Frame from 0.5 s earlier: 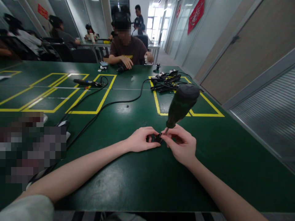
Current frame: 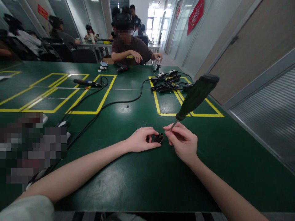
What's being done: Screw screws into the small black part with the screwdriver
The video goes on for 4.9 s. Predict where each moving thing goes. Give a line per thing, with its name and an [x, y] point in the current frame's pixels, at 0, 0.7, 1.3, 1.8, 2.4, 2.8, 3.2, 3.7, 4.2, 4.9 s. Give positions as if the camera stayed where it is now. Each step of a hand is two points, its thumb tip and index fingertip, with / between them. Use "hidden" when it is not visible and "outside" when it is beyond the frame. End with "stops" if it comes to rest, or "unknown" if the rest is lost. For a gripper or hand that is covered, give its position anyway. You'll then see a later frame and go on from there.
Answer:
screwdriver with black and green handle: [185, 109] [184, 110] [182, 110] [180, 112] [185, 112] [187, 112] [180, 112] [180, 109] [182, 107] [188, 109]
left hand: [161, 147]/[158, 141] [161, 146]/[159, 140] [160, 147]/[160, 139] [158, 146]/[164, 128] [157, 146]/[163, 134] [158, 146]/[161, 136] [159, 145]/[162, 134] [158, 144]/[161, 134] stops
right hand: [166, 131]/[163, 131] [165, 132]/[162, 130] [164, 133]/[163, 131] [164, 133]/[164, 132] [165, 132]/[162, 135] [165, 131]/[160, 131] [166, 133]/[164, 129] [166, 131]/[161, 127] stops

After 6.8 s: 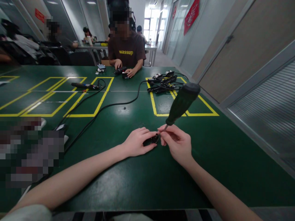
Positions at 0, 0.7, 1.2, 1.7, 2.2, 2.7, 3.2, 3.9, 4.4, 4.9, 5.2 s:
screwdriver with black and green handle: [174, 114] [173, 115] [180, 114] [175, 113] [180, 116] [173, 110] [176, 115] [180, 113] [172, 114] [184, 113] [180, 113]

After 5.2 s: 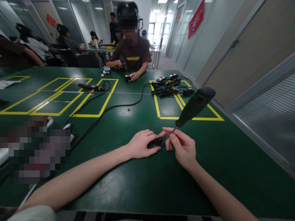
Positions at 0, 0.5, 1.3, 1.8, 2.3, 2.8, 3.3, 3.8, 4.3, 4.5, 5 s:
screwdriver with black and green handle: [185, 116] [184, 120] [183, 117] [179, 114] [182, 112] [178, 107] [171, 101] [169, 93] [170, 95] stops
small black part: [156, 142] [155, 142] [155, 142] [155, 142] [155, 142] [154, 139] [153, 128] [152, 122] [151, 125] [151, 126] [151, 129]
left hand: [160, 148]/[159, 141] [159, 148]/[158, 142] [160, 148]/[158, 142] [160, 148]/[158, 142] [160, 148]/[158, 142] [159, 145]/[157, 138] [157, 133]/[152, 131] [156, 127]/[151, 125] [156, 130]/[148, 127] [155, 131]/[148, 128] [154, 135]/[151, 131]
right hand: [168, 133]/[161, 130] [170, 133]/[170, 126] [169, 127]/[170, 119] [169, 121]/[171, 108] [168, 120]/[169, 107] [168, 116]/[174, 91] [171, 101]/[171, 86] [186, 70]/[168, 81] [203, 59]/[169, 88] [208, 58]/[170, 84] [200, 51]/[171, 80]

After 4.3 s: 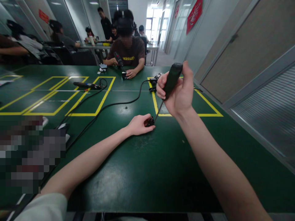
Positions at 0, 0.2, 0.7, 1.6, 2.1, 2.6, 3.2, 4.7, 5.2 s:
screwdriver with black and green handle: [167, 91] [169, 91] [168, 92] [168, 97] [167, 95] [166, 95] stops
small black part: [149, 122] [150, 124] [149, 127] stops
left hand: [155, 127]/[146, 125] [154, 129]/[146, 126] [153, 132]/[149, 129] stops
right hand: [202, 49]/[166, 84] [207, 48]/[167, 79] [199, 40]/[168, 74] [162, 71]/[167, 85] [159, 87]/[176, 60] [171, 70]/[175, 62] [175, 69]/[171, 71] [209, 40]/[167, 73] [202, 41]/[162, 75]

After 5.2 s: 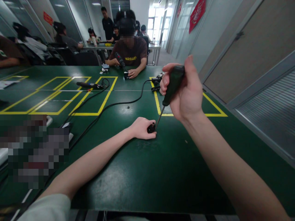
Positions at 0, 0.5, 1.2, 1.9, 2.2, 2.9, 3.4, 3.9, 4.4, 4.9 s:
screwdriver with black and green handle: [169, 95] [169, 96] [169, 96] [167, 97] [168, 96] [169, 97] [165, 95] [161, 94] [164, 97] [168, 99]
left hand: [156, 133]/[151, 131] [156, 133]/[152, 131] [156, 133]/[152, 131] [156, 133]/[152, 131] [156, 133]/[152, 130] [156, 133]/[153, 130] [155, 132]/[152, 131] [155, 131]/[152, 132] [160, 135]/[152, 132] [162, 136]/[151, 132]
right hand: [208, 39]/[165, 73] [229, 38]/[168, 78] [220, 32]/[174, 76] [197, 41]/[169, 83] [200, 32]/[171, 78] [198, 41]/[175, 80] [197, 37]/[163, 78] [194, 27]/[161, 76] unknown

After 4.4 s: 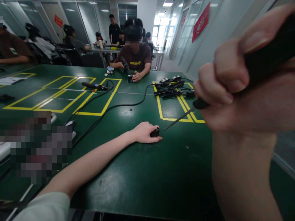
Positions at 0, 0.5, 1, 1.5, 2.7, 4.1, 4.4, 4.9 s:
screwdriver with black and green handle: [170, 101] [174, 104] [172, 107] [170, 108] [173, 108] [176, 107] [174, 107] [173, 107]

